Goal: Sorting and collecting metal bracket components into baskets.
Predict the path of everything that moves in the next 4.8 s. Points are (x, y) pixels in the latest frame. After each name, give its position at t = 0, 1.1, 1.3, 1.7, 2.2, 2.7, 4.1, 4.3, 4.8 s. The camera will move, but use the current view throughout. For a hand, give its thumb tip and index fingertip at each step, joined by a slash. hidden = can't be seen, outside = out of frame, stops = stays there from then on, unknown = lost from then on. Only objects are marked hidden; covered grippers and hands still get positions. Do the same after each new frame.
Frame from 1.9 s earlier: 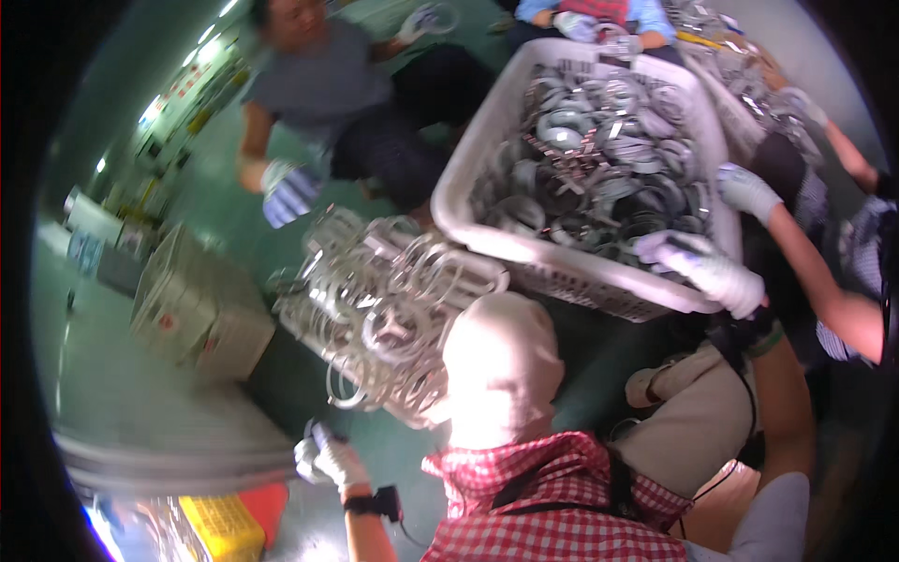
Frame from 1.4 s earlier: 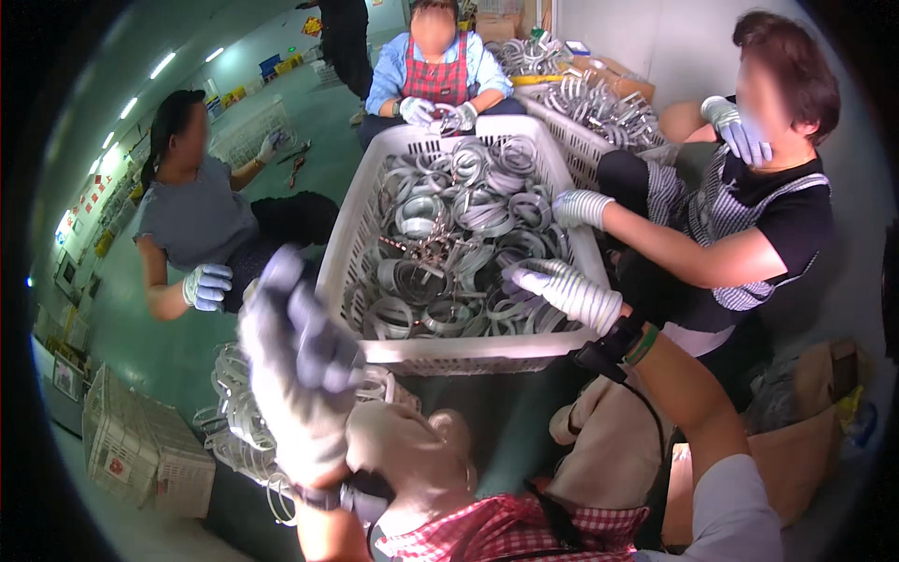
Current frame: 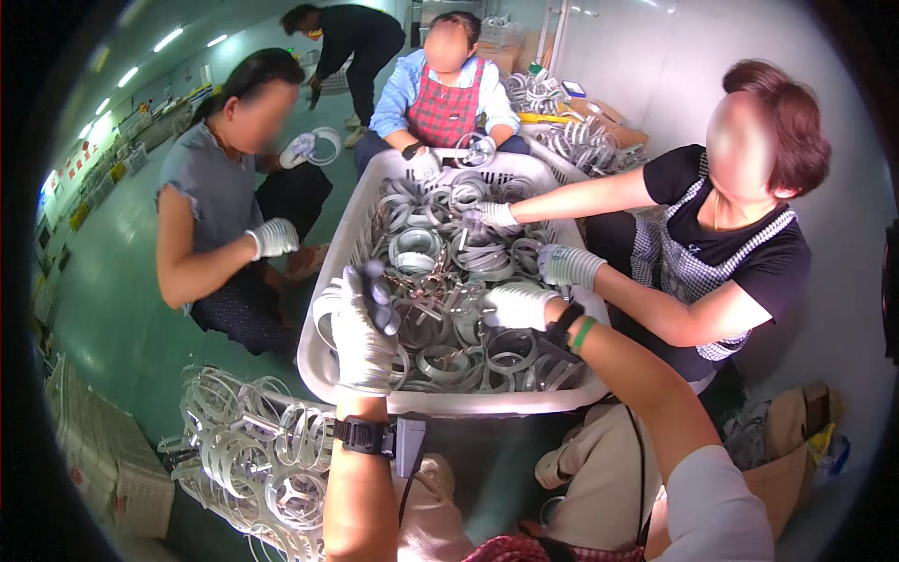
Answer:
stack of silver metal rings: (334, 315) (427, 352) (433, 345) (381, 324) (381, 321) (383, 322) (459, 374) (452, 355) (407, 368)
pronged wire rack: (457, 302) (605, 316) (605, 300) (513, 325) (503, 321) (526, 320) (537, 312) (530, 316) (512, 322)
silver metal ring: hidden (523, 327) (535, 331) (453, 286) (459, 306) (488, 301) (555, 288) (543, 291) (525, 312)
left hand: (355, 271)/(378, 272) (504, 351)/(506, 337) (507, 377)/(511, 362) (409, 296)/(421, 299) (415, 304)/(425, 304) (457, 363)/(441, 336) (566, 352)/(522, 317) (549, 335)/(509, 301) (505, 355)/(479, 327)
right hand: (491, 318)/(491, 310) (574, 330)/(558, 304) (585, 300)/(568, 285) (546, 363)/(547, 347) (549, 360)/(541, 340) (574, 339)/(567, 321) (553, 337)/(533, 345) (562, 337)/(527, 363) (540, 351)/(529, 347)

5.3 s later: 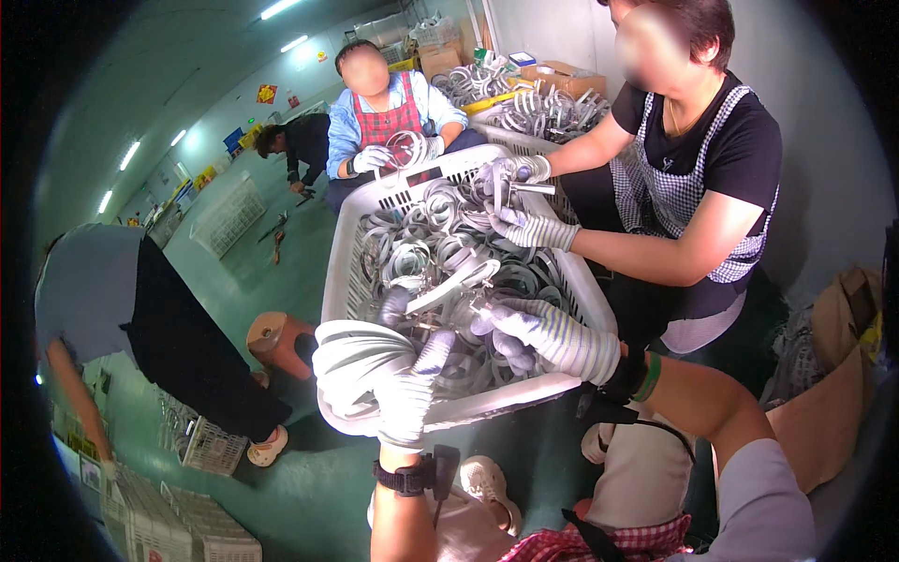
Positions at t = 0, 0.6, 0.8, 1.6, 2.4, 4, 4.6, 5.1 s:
stack of silver metal rings: (360, 362) (356, 373) (354, 374) (444, 348) (322, 371) (351, 381) (354, 391) (356, 389)
pronged wire rack: (449, 306) (455, 309) (456, 300) (526, 301) (450, 307) (461, 310) (462, 306) (450, 311)
silver metal ring: (452, 285) (462, 295) (476, 278) (516, 305) (504, 330) (486, 303) (484, 302) (473, 308)
silver metal ring: hidden hidden hidden hidden (388, 304) (446, 278) (452, 282) (438, 279)
left hand: (427, 329)/(401, 319) (400, 354)/(376, 345) (414, 336)/(387, 317) (493, 390)/(495, 370) (347, 326)/(361, 312) (426, 351)/(403, 316) (443, 346)/(422, 314) (437, 341)/(422, 310)
right hand: (495, 315)/(479, 334) (489, 328)/(483, 343) (491, 315)/(482, 327) (513, 315)/(476, 306) (507, 350)/(492, 326) (513, 306)/(501, 339) (509, 303)/(494, 341) (494, 322)/(483, 344)

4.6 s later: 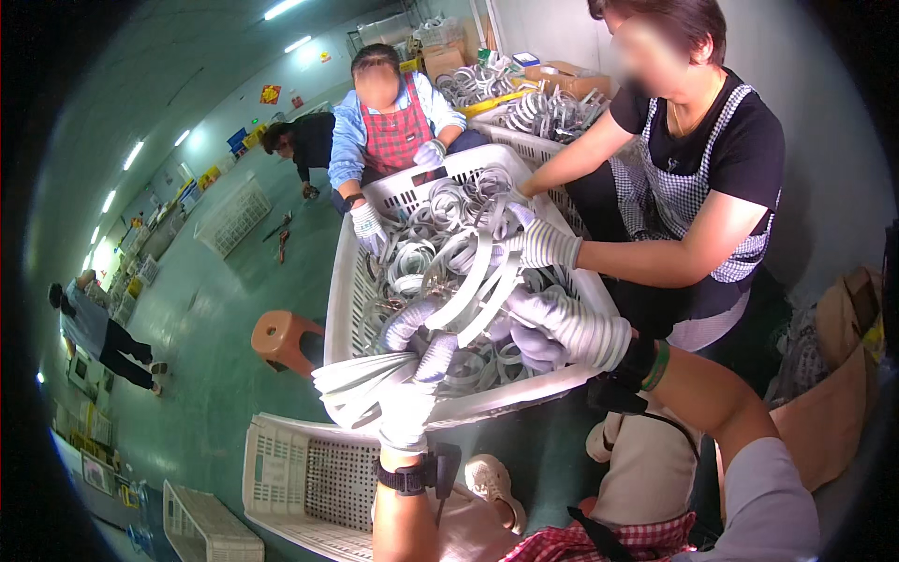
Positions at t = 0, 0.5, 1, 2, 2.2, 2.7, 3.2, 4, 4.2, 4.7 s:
stack of silver metal rings: (362, 386) (364, 385) (369, 379) (401, 393) (376, 392) (338, 373) (345, 355) (353, 360) (355, 363) (364, 371)
pronged wire rack: (471, 302) (458, 308) (477, 301) (560, 256) (557, 256) (454, 314) (443, 292) stops
silver metal ring: (492, 298) (480, 304) (521, 289) (569, 256) (565, 257) (482, 316) (475, 295) (475, 287) stops
silver metal ring: (461, 278) (447, 275) (499, 260) (571, 229) (570, 227) (452, 312) (447, 289) (447, 280) stops
silver metal ring: hidden hidden hidden (509, 316) (460, 306) (408, 298) (418, 282) (414, 270) (417, 270) (422, 272)
left hand: (452, 341)/(431, 309) (445, 336)/(431, 306) (458, 351)/(449, 325) (482, 366)/(482, 349) (464, 354)/(460, 348) (383, 319)/(390, 313) (403, 312)/(406, 305) (405, 309)/(399, 303) (408, 310)/(399, 301) (416, 320)/(411, 306)
right hand: (517, 299)/(502, 337) (502, 318)/(491, 340) (513, 323)/(517, 335) (542, 276)/(528, 281) (537, 278)/(524, 280) (499, 335)/(479, 307) (490, 314)/(475, 295) (490, 302)/(482, 296) stops

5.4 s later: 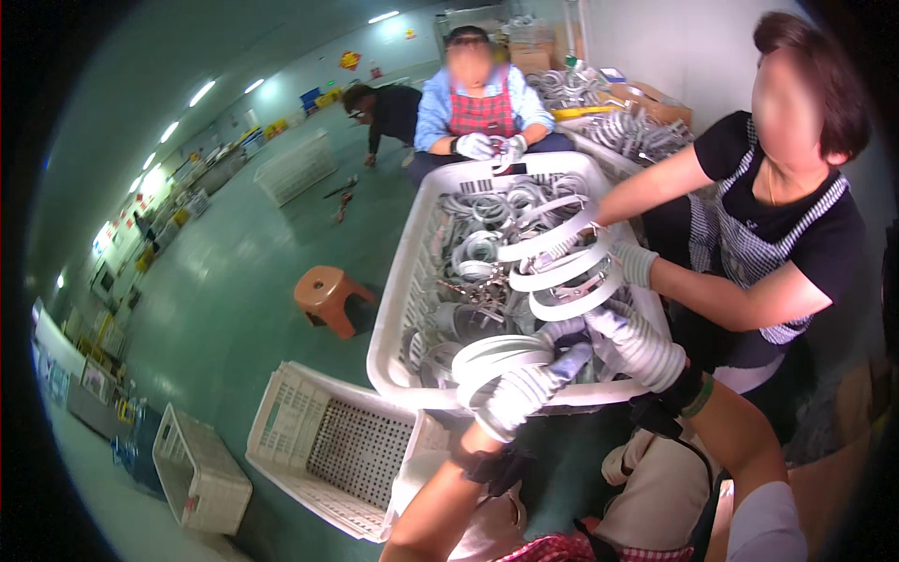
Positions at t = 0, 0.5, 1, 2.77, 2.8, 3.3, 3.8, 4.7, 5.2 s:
stack of silver metal rings: (499, 365) (288, 396) (351, 470) (419, 305) (416, 307) (429, 314) (409, 320) (436, 347) (408, 353)
pronged wire rack: (565, 270) (278, 316) (357, 445) hidden hidden hidden hidden hidden hidden
silver metal ring: (576, 291) (289, 315) hidden hidden hidden hidden hidden hidden hidden
silver metal ring: (562, 263) (267, 311) hidden hidden hidden hidden hidden hidden hidden
silver metal ring: (548, 229) (248, 308) hidden hidden hidden hidden hidden hidden hidden
bundle of grey metal rings: hidden hidden hidden (510, 311) (510, 311) (510, 311) (539, 316) (540, 319) (544, 328)
left hand: (548, 359)/(560, 329) (330, 338)/(344, 342) (383, 453)/(384, 460) (434, 268)/(439, 273) (429, 268)/(431, 273) (450, 259)/(456, 267) (462, 302)/(470, 299) (500, 322)/(498, 314) (439, 303)/(431, 296)
right hand: (594, 310)/(566, 294) (589, 299)/(568, 294) (604, 309)/(585, 313) (607, 338)/(595, 319) (601, 338)/(589, 320) (531, 330)/(522, 331) (569, 303)/(560, 292) (600, 301)/(587, 296) (597, 304)/(582, 299)

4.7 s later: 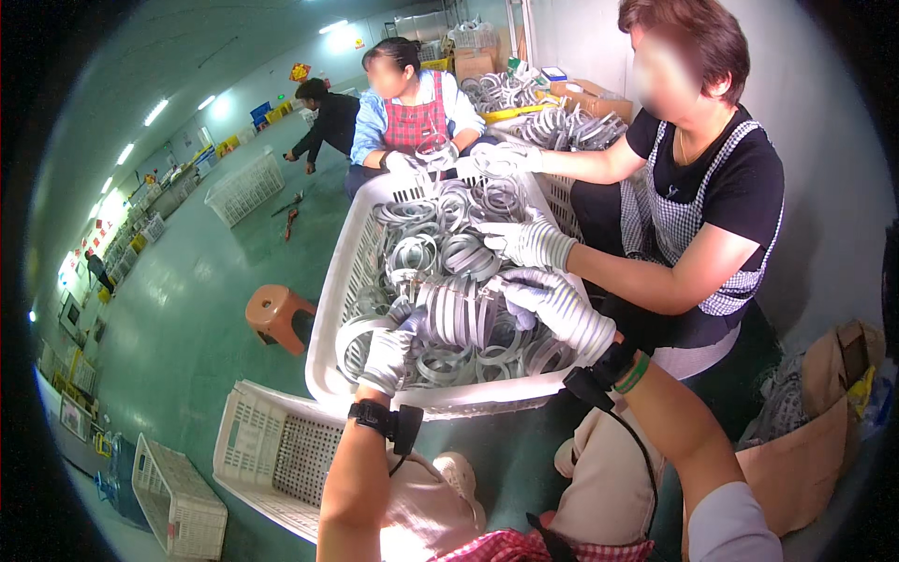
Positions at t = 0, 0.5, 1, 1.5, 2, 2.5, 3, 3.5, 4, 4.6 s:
stack of silver metal rings: (365, 347) (342, 355) (395, 345) (390, 347) (388, 345) (421, 341) (357, 356) (382, 321) (421, 330) (423, 322)
pronged wire rack: (449, 284) (449, 293) (449, 291) (449, 291) (449, 289) (448, 288) (438, 292) (505, 248) (516, 280) (522, 278)
bundle of grey metal rings: (458, 313) (457, 321) (462, 321) (461, 321) (476, 322) (487, 319) hidden hidden hidden hidden
left hand: (423, 319)/(423, 312) (366, 306)/(362, 300) (445, 334)/(433, 332) (442, 334)/(426, 342) (420, 322)/(423, 320) (472, 328)/(475, 329) (386, 320)/(386, 318) (412, 299)/(433, 306) (486, 349)/(492, 350) (480, 331)/(492, 330)
right hand: (511, 290)/(500, 287) (508, 293)/(495, 290) (506, 295)/(493, 293) (504, 294)/(491, 293) (507, 294)/(499, 290) (499, 298)/(489, 289) (503, 293)/(496, 289) (523, 278)/(511, 265) (488, 318)/(479, 312) (492, 307)/(483, 312)

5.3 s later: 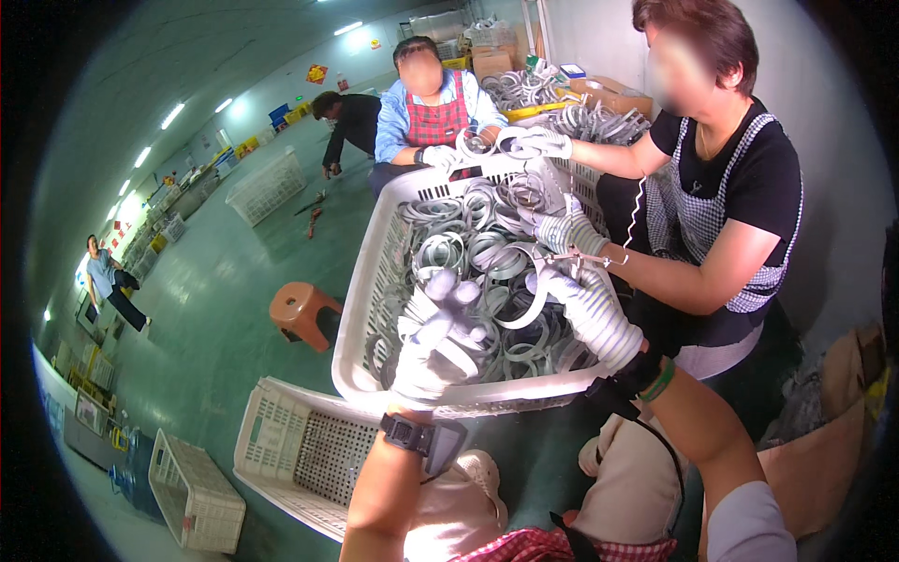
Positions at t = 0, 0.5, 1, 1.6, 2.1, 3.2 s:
stack of silver metal rings: (438, 326) (436, 340) (381, 324) (364, 320) (363, 317) (379, 341)
pronged wire rack: (576, 257) (583, 253) (495, 302) (476, 312) (472, 316) (493, 274)
silver metal ring: (517, 287) (520, 299) (425, 289) (431, 280) (435, 291) (499, 226)
left hand: (442, 321)/(453, 296) (504, 343)/(506, 331) (406, 294)/(406, 302) (395, 303)/(391, 304) (400, 306)/(402, 303) (464, 308)/(454, 291)
right hand: (548, 274)/(540, 272) (555, 273)/(543, 267) (540, 303)/(534, 296) (529, 334)/(521, 313) (530, 325)/(522, 305) (544, 280)/(531, 288)

